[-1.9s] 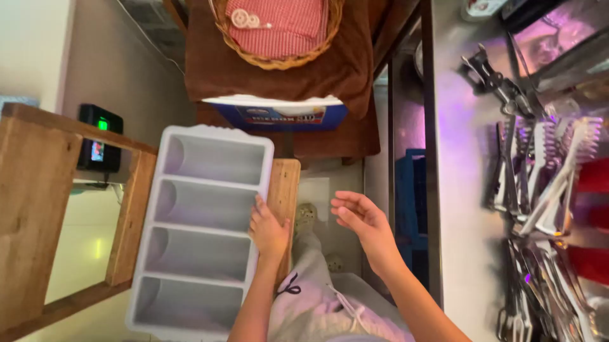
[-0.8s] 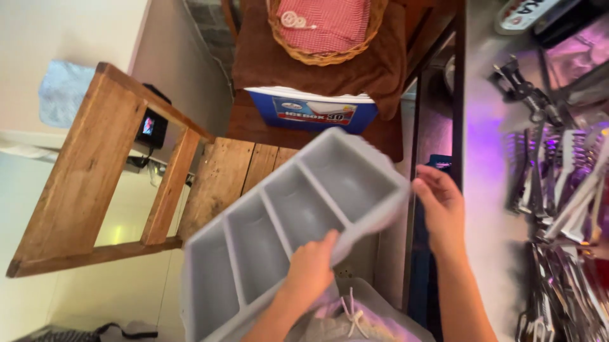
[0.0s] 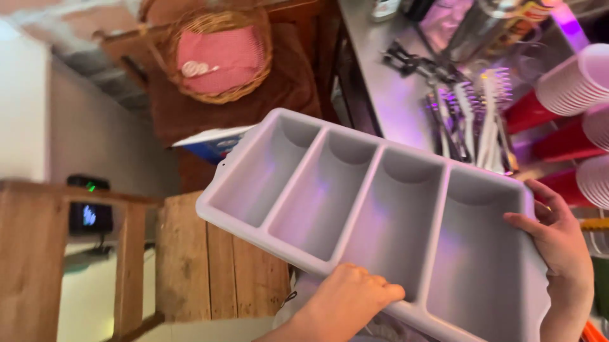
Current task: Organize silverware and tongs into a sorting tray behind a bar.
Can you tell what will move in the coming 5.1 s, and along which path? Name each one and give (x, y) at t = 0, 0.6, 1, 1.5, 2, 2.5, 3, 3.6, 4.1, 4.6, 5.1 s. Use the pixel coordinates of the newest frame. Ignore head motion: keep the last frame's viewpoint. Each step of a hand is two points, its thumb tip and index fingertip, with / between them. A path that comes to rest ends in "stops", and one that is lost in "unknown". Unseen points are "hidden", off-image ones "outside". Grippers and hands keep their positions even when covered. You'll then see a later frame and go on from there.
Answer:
gray four-compartment cutlery tray: (376, 223) (382, 224) (370, 233) (379, 229) (384, 232) stops
left hand: (374, 299)/(383, 298) (351, 282)/(367, 284) (332, 293)/(337, 291) (347, 285)/(360, 297) (334, 285)/(363, 306) (428, 185)/(432, 185) (431, 150)/(466, 134) (446, 165)/(467, 163) (476, 183)/(491, 179) (461, 189)/(470, 183) (455, 212)/(461, 209)
right hand: (508, 217)/(523, 183) (525, 276)/(571, 250) (506, 325)/(563, 313) (505, 336)/(564, 336) (419, 194)/(456, 182) (424, 202)/(473, 179) (422, 193)/(474, 175) (436, 169)/(480, 161) (470, 192)/(504, 189) (449, 197)/(479, 196) (456, 219)/(486, 219)

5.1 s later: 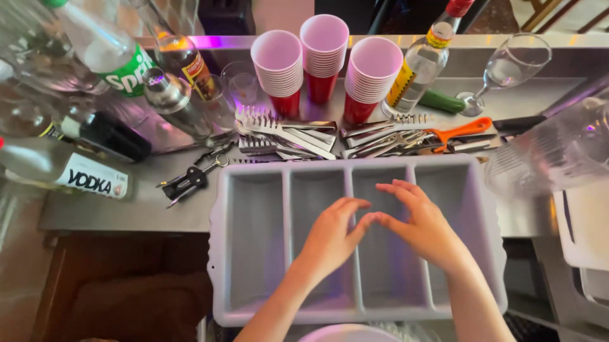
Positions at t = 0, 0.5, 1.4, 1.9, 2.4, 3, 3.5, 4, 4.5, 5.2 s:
small steel ice tongs: hidden hidden hidden (394, 130) (398, 131) (410, 122) (403, 111) (375, 152) (358, 192) (385, 210)
steel fork-tipped tongs: hidden hidden hidden (404, 128) (406, 129) (418, 120) (413, 113) (389, 146) (333, 174) (376, 192)
left hand: (373, 223)/(368, 209) (381, 192)/(374, 179) (370, 152)/(363, 124) (377, 151)/(371, 136) (378, 148)/(379, 138) (395, 133)/(388, 133) (380, 148)/(382, 139) (362, 176)/(361, 168) (316, 201)/(320, 197) (374, 231)/(367, 219)
right hand: (376, 217)/(379, 186) (388, 203)/(387, 177) (406, 139)/(407, 128) (406, 133)/(407, 127) (407, 132)/(407, 125) (404, 128)/(393, 120) (394, 134)/(414, 127) (369, 168)/(415, 132) (357, 216)/(362, 171) (369, 212)/(385, 179)

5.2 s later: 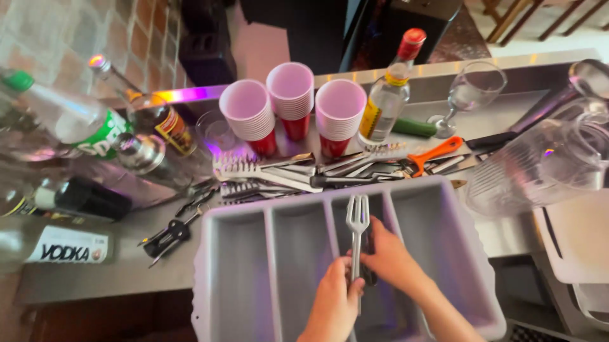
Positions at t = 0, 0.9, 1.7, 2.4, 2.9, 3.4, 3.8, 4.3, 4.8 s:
steel fork-tipped tongs: (357, 236) (357, 241) (365, 262) stops
steel fork-tipped tongs: hidden hidden hidden hidden hidden hidden hidden (321, 175) (321, 161)
left hand: (361, 275)/(353, 262) (375, 293)/(368, 268) (360, 297)/(355, 263) (357, 297)/(351, 261) (347, 291)/(352, 254) (353, 264)/(354, 254) (340, 223)/(338, 225) (346, 185)/(339, 183) (331, 178)/(331, 177)
right hand: (355, 253)/(368, 215) (369, 265)/(362, 248) (364, 255)/(385, 219) (361, 264)/(387, 229) (379, 267)/(390, 224) (380, 268)/(376, 224) (365, 242)/(359, 205) (364, 217)/(369, 186) (364, 222)/(373, 189)

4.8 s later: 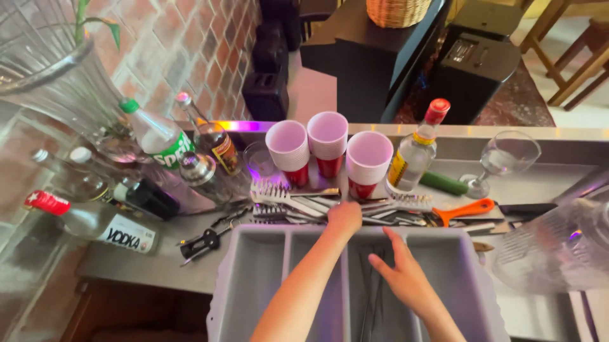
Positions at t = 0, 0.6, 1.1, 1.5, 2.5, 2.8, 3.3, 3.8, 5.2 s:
steel fork-tipped tongs: (344, 195) (341, 192) (355, 257) (377, 279) (370, 287) stops
left hand: (352, 212)/(352, 212) (354, 210)/(358, 204) (344, 264)/(352, 263) (373, 294)/(372, 292) outside/(434, 339) outside outside/(449, 320) (415, 250)/(408, 240) (387, 206)/(389, 197)
right hand: (372, 258)/(386, 228) (368, 259)/(380, 227) (386, 269)/(377, 247) (402, 284)/(384, 269) (435, 336)/(414, 309) outside/(446, 300) (511, 319)/(496, 282) (476, 247)/(470, 225) (409, 197)/(408, 190)

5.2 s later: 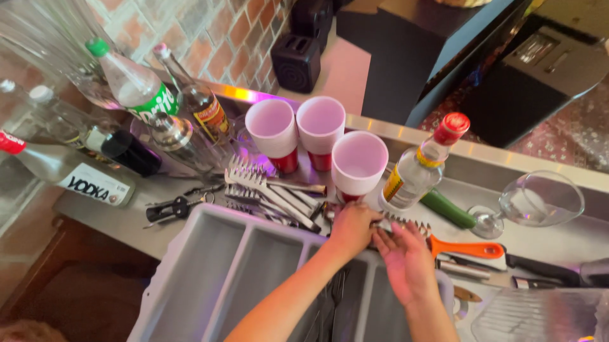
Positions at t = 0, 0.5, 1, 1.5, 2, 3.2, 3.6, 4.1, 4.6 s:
toothed steel pasta tongs: (390, 221) (392, 208) (389, 221) (382, 261) (448, 240) (442, 273) (455, 283) (406, 245) (383, 223)
left hand: (373, 229)/(378, 219) (377, 217)/(396, 203) (378, 221)/(393, 205) (378, 256)/(385, 252) (371, 336)/(368, 317) outside (417, 282)/(377, 248) (382, 271)/(341, 236) (351, 260)/(331, 228)
right hand: (398, 228)/(403, 216) (412, 230)/(407, 210) (391, 255)/(401, 233) (370, 260)/(385, 233) (421, 232)/(414, 234) (422, 266)/(415, 251) (439, 271)/(426, 253) (391, 242)/(377, 237) (370, 221)/(365, 219)

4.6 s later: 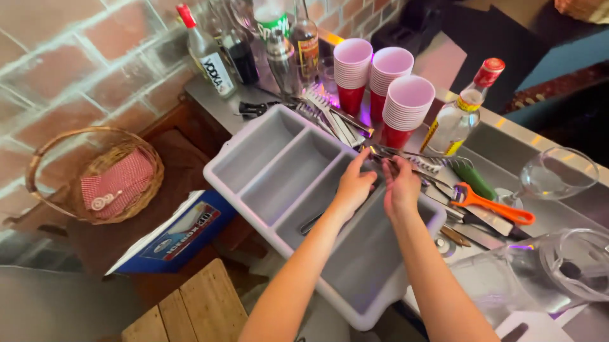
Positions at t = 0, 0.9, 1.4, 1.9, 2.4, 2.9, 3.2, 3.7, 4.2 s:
toothed steel pasta tongs: (411, 161) (384, 152) (382, 162) (386, 162) (388, 162) (390, 158) (388, 154) (374, 137) (324, 111)
left hand: (374, 179)/(368, 153) (369, 152)/(365, 138) (361, 154)/(361, 145) (363, 158)/(362, 148) (366, 155)/(365, 153) (364, 154)/(372, 145) (366, 147)/(367, 145) (357, 131)/(359, 128) (288, 122)/(288, 121)
right hand: (402, 160)/(398, 158) (385, 158)/(388, 154) (377, 166)/(382, 163) (375, 164)/(380, 161) (381, 165)/(386, 163) (386, 160)/(394, 161) (379, 160)/(399, 159) (394, 162)/(434, 169) (401, 160)/(410, 157)

